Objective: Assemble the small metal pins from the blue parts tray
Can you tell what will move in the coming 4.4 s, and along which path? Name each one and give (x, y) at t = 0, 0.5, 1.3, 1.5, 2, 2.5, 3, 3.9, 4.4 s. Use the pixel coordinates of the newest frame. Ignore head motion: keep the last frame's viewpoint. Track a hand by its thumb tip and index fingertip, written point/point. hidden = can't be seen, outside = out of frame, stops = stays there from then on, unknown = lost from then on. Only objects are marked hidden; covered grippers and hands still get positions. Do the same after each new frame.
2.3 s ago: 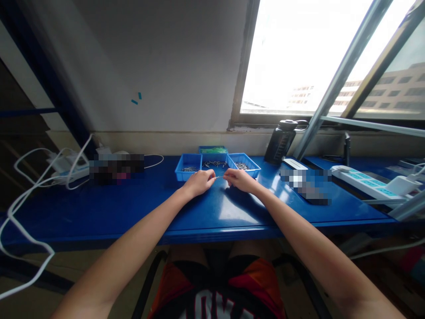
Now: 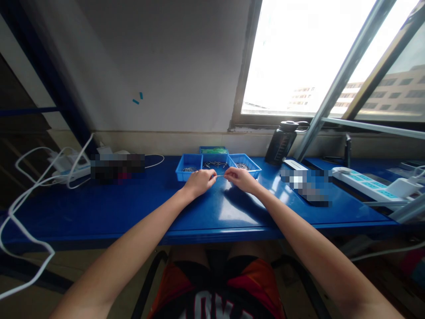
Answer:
small metal pin: (221, 175) (220, 179) (223, 177) (224, 180) (221, 174) (221, 177) (221, 176) (221, 178) (235, 165)
left hand: (217, 178)/(216, 177) (218, 183)/(219, 182) (221, 179)/(222, 177) (223, 184)/(226, 178) (218, 176)/(217, 176) (219, 182)/(218, 182) (219, 179)/(218, 178) (216, 182)/(216, 182) (216, 182)/(214, 182)
right hand: (225, 177)/(225, 178) (222, 181)/(221, 180) (224, 181)/(224, 185) (224, 181)/(225, 186) (225, 176)/(225, 178) (225, 176)/(222, 176) (225, 179)/(224, 180) (226, 177)/(224, 177) (237, 166)/(236, 166)

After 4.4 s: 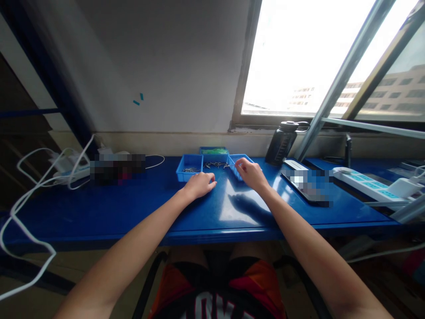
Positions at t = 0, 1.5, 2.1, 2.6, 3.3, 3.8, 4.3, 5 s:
small metal pin: hidden hidden (216, 168) (217, 179) (220, 179) (218, 180) (220, 178) (221, 177)
right hand: (238, 166)/(236, 167) (222, 171)/(220, 171) (222, 178)/(216, 175) (222, 182)/(219, 180) (220, 180)/(221, 185) (222, 181)/(220, 181) (225, 178)/(224, 183) (221, 180)/(222, 185)

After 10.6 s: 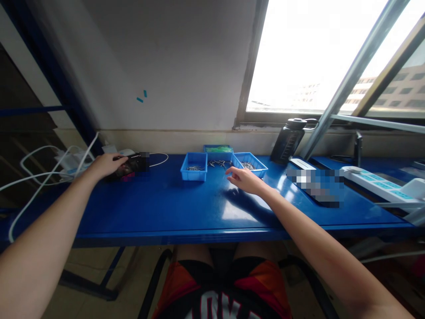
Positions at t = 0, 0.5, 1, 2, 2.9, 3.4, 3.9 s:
black handheld electronic device: (120, 167) (125, 164) (126, 165) (124, 163) (111, 169) stops
left hand: (128, 160)/(124, 158) (128, 165)/(123, 157) (127, 174)/(124, 156) (123, 168)/(121, 155) (110, 169)/(105, 155) (111, 174)/(106, 159) (111, 174)/(106, 158)

